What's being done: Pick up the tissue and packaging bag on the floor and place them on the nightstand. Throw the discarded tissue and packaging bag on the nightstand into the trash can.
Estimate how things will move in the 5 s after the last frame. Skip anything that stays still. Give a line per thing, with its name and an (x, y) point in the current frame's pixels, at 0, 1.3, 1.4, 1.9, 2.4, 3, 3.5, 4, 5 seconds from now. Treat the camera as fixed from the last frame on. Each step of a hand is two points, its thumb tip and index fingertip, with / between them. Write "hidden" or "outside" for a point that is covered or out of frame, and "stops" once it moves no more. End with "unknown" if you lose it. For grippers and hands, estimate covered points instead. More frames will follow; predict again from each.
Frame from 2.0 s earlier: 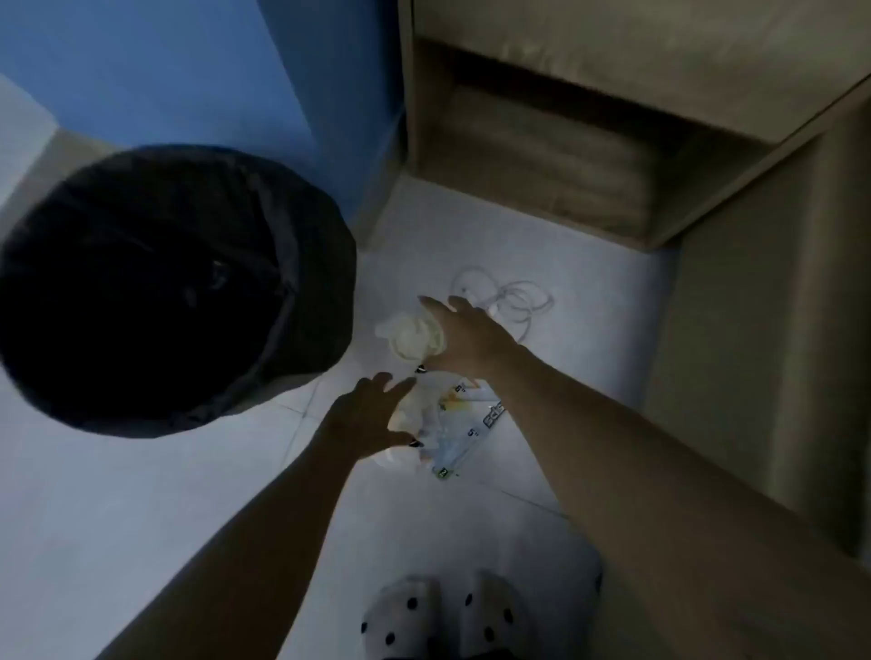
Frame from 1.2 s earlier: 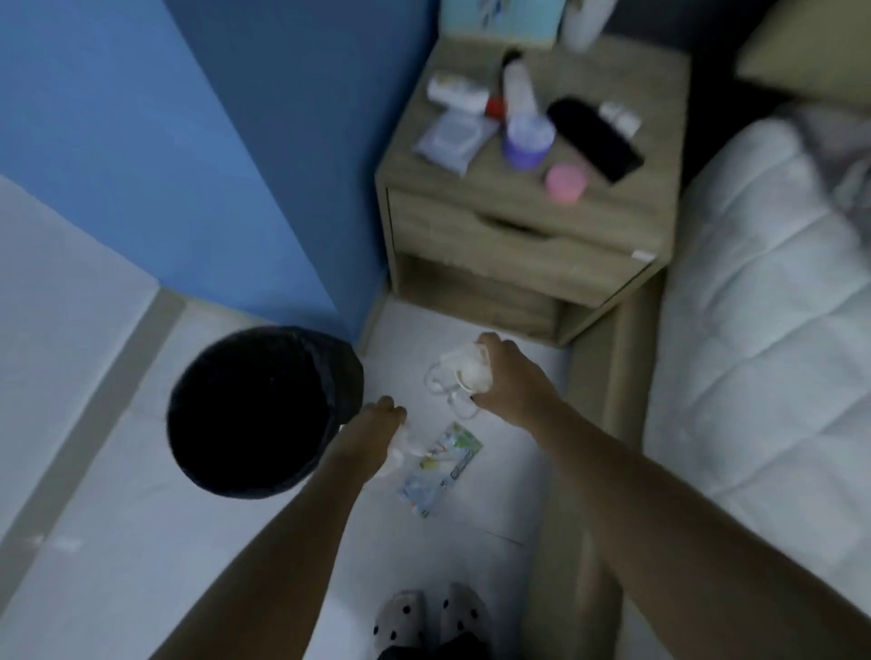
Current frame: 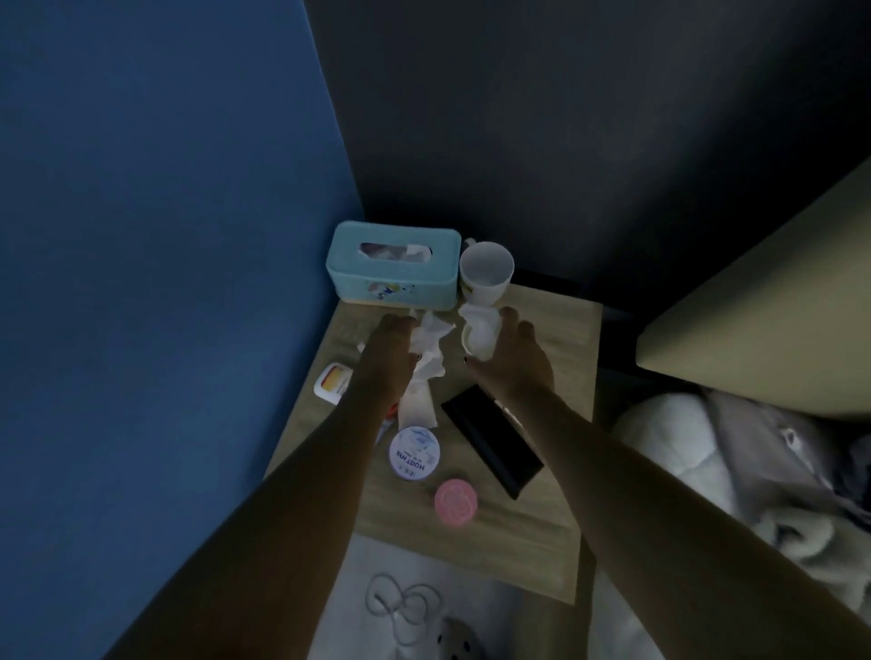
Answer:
colorful packaging bag: outside outside outside outside outside (361, 535) (400, 441) (416, 430) (415, 435)
white charging cable: (399, 602) (399, 602) (399, 602) (393, 604) outside (614, 602) (485, 435) (454, 426) (458, 415)
left hand: (417, 353)/(413, 320) outside outside outside/(382, 659) outside (342, 564)/(327, 517) (390, 405)/(369, 396) (390, 379)/(355, 384) (388, 587)/(376, 594)
right hand: (465, 359)/(498, 316) outside/(425, 631) outside/(427, 616) (412, 644)/(424, 620) outside (566, 607)/(604, 645) (490, 424)/(503, 433) (463, 383)/(486, 376) (493, 439)/(503, 409)

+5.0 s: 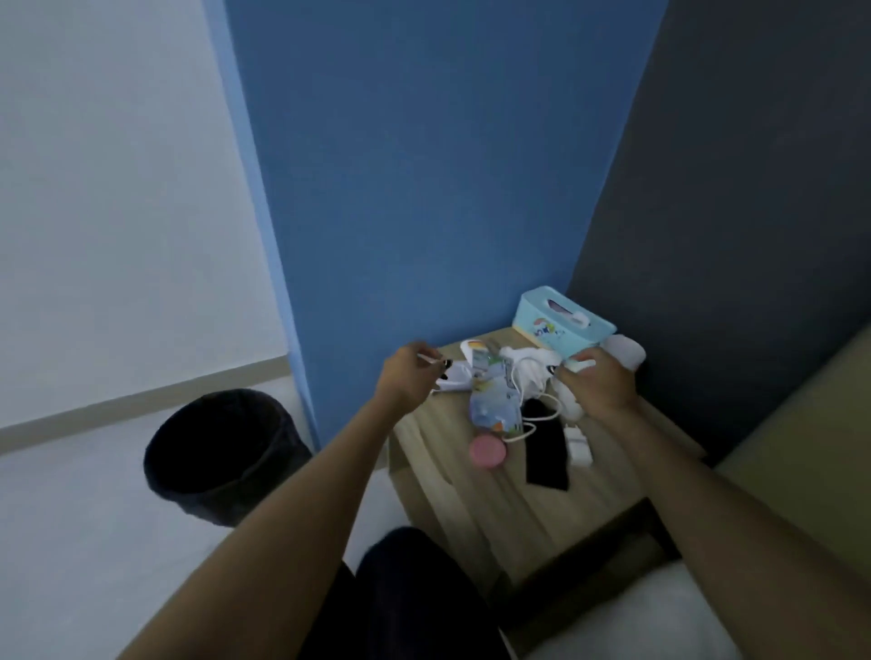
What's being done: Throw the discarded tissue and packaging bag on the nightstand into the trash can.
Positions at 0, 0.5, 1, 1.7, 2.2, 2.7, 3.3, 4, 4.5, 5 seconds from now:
paper cup stuffed with tissue: (568, 389) (568, 389) (568, 389) (577, 378) (575, 377) (561, 293) (278, 412) (246, 426) (246, 469) (246, 469)
crumpled white tissue: (529, 366) (529, 366) (529, 366) (543, 370) (541, 329) (503, 277) (248, 410) (212, 456) (230, 465) (230, 465)
left hand: (447, 363)/(439, 363) (470, 373)/(463, 372) (503, 357)/(490, 351) (544, 369)/(536, 350) (530, 322)/(532, 319) (486, 268)/(490, 263) (213, 405)/(220, 406) (196, 452)/(193, 456) (198, 442)/(185, 447) (321, 377)/(306, 377)
right hand: (552, 369)/(570, 366) (589, 401)/(613, 389) (580, 393)/(613, 368) (560, 375)/(586, 362) (557, 369)/(583, 362) (539, 285)/(572, 274) (243, 403)/(280, 391) (223, 422)/(246, 403) (235, 418)/(255, 399) (353, 389)/(376, 367)

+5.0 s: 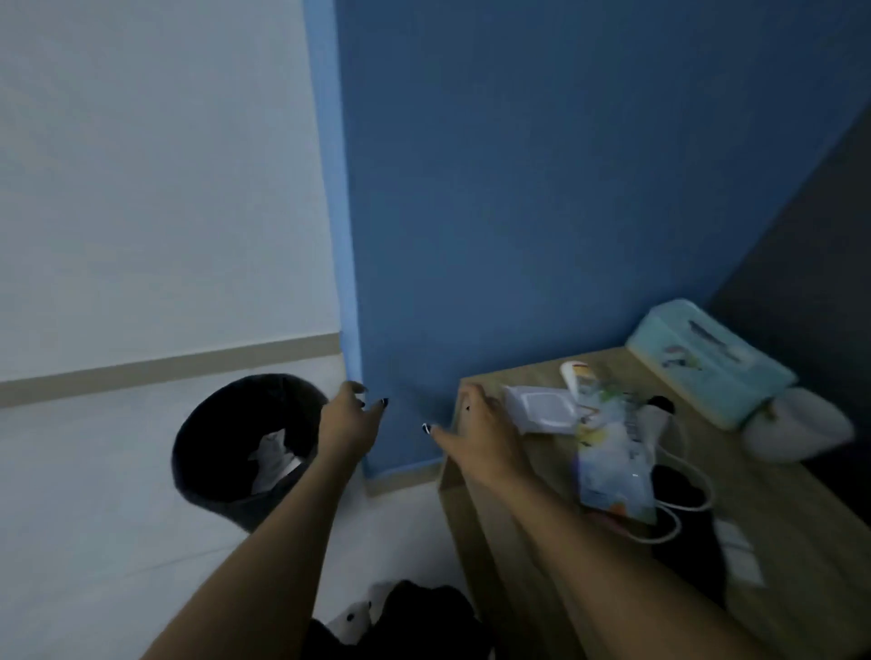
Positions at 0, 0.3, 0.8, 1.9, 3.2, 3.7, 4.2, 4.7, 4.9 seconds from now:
colorful packaging bag: (611, 452) (611, 452) (598, 443) (508, 422) (286, 458) (260, 480) stops
left hand: (385, 397)/(364, 392) (504, 377)/(483, 367) (497, 401)/(464, 378) (359, 388)/(359, 398) (177, 448)/(161, 444) (177, 451)/(172, 450) (190, 461)/(164, 454) (314, 522)/(271, 490) (406, 517)/(374, 497)
right hand: (426, 425)/(457, 394) (580, 403)/(612, 380) (570, 428)/(630, 401) (482, 424)/(530, 396) (243, 441)/(270, 447) (247, 435)/(266, 444) (283, 447)/(305, 435) (515, 585)/(529, 585) (621, 621)/(617, 615)

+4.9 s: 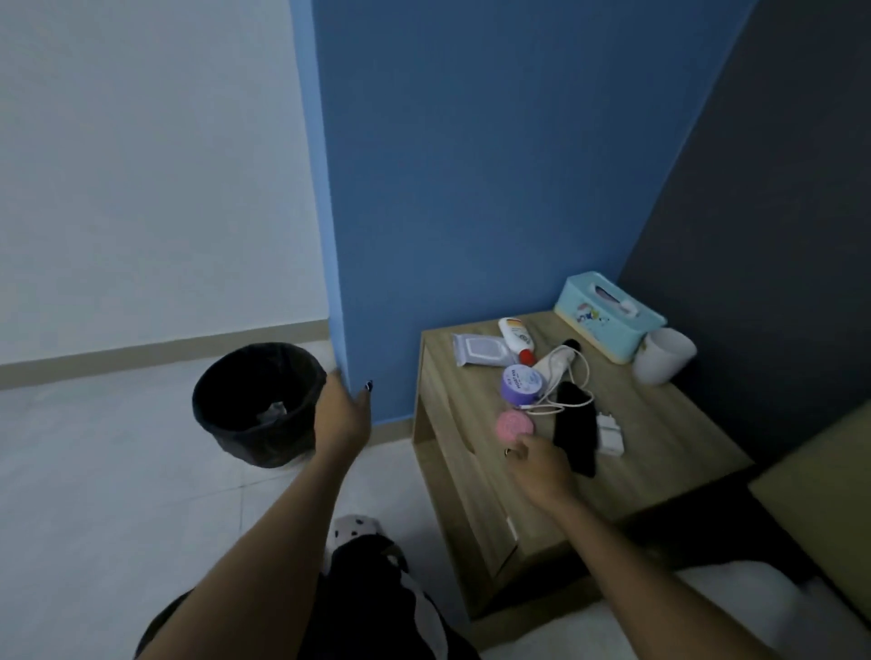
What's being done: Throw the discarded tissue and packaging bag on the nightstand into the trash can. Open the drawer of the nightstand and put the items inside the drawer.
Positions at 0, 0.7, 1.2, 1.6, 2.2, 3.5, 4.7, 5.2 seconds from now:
wooden nightstand drawer: (463, 452) (463, 452) (463, 452) (462, 461) (459, 462) (425, 479) (423, 495) (428, 468)
purple round jar: (521, 385) (521, 385) (521, 385) (521, 385) (521, 385) (521, 385) (394, 396) (381, 401)
left hand: (367, 384)/(347, 379) (434, 408)/(415, 392) (457, 419)/(434, 405) (462, 422)/(443, 412) (455, 421)/(428, 386) (370, 445)/(342, 390) (347, 383)/(339, 376) (346, 382)/(342, 377)
right hand: (510, 455)/(512, 458) (501, 444)/(539, 412) (503, 459)/(540, 435) (505, 462)/(541, 438) (507, 462)/(540, 439) (504, 460)/(543, 434) (380, 408)/(412, 372) unknown

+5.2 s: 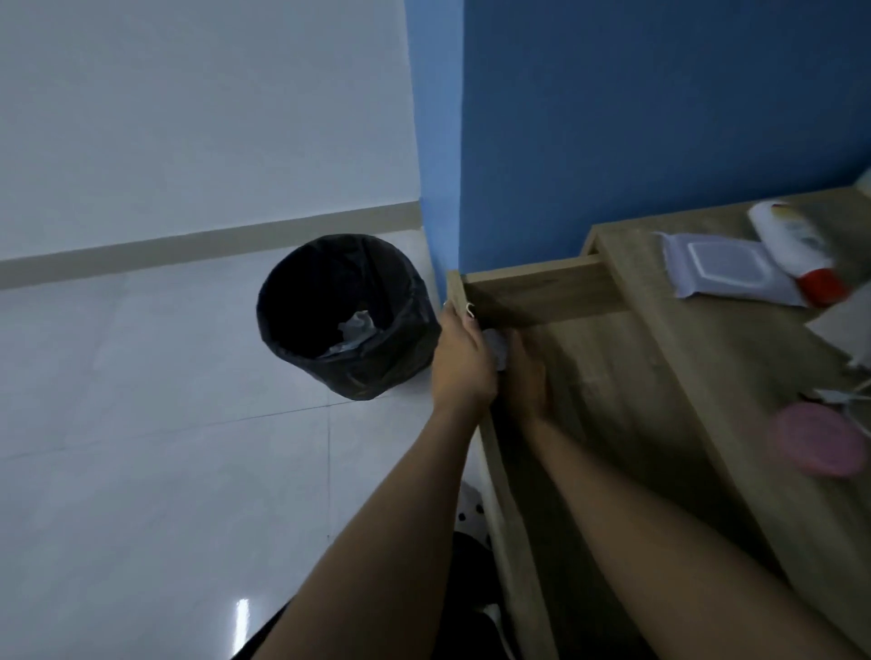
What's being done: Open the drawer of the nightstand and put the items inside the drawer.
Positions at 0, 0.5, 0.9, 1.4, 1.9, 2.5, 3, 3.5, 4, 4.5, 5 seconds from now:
wooden nightstand drawer: (599, 463) (604, 476) (597, 485) (591, 485) (592, 477) (592, 494) (605, 478) (606, 474) (599, 487) (594, 466) (603, 461)
purple round jar: (521, 345) (499, 348) stops
pink round jar: (819, 438) (819, 438) (819, 440) (819, 441) (811, 436) (567, 407) (499, 397) stops
lavender wet wipes pack: (728, 268) (728, 268) (728, 268) (728, 268) (728, 268) (728, 268) (728, 268) (728, 268) (728, 268) (715, 267) (693, 278)

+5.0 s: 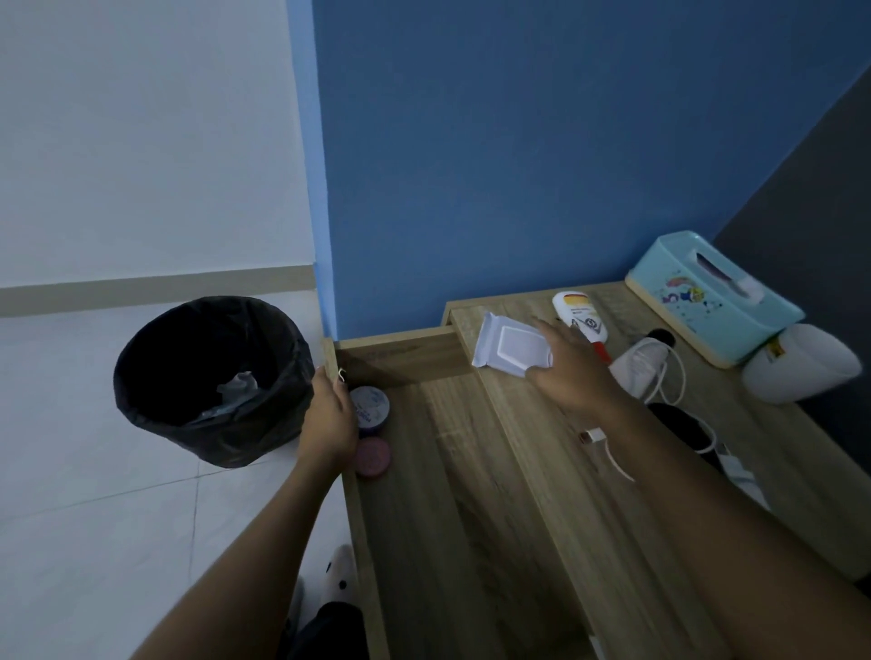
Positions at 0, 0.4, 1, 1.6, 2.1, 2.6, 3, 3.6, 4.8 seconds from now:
lavender wet wipes pack: (514, 347) (509, 353) (414, 401) (412, 411) (410, 405) (416, 421) stops
flat black pouch: (685, 435) (685, 435) (685, 435) (685, 435) (685, 435) (685, 435) (684, 458) (706, 480) (391, 521)
right hand: (528, 369)/(536, 319) (506, 395)/(526, 341) (399, 433)/(440, 382) (400, 435)/(421, 407) (394, 414)/(423, 372) (585, 395)/(590, 371) (669, 471)/(717, 439) (686, 483)/(746, 456) (373, 539)/(402, 496)

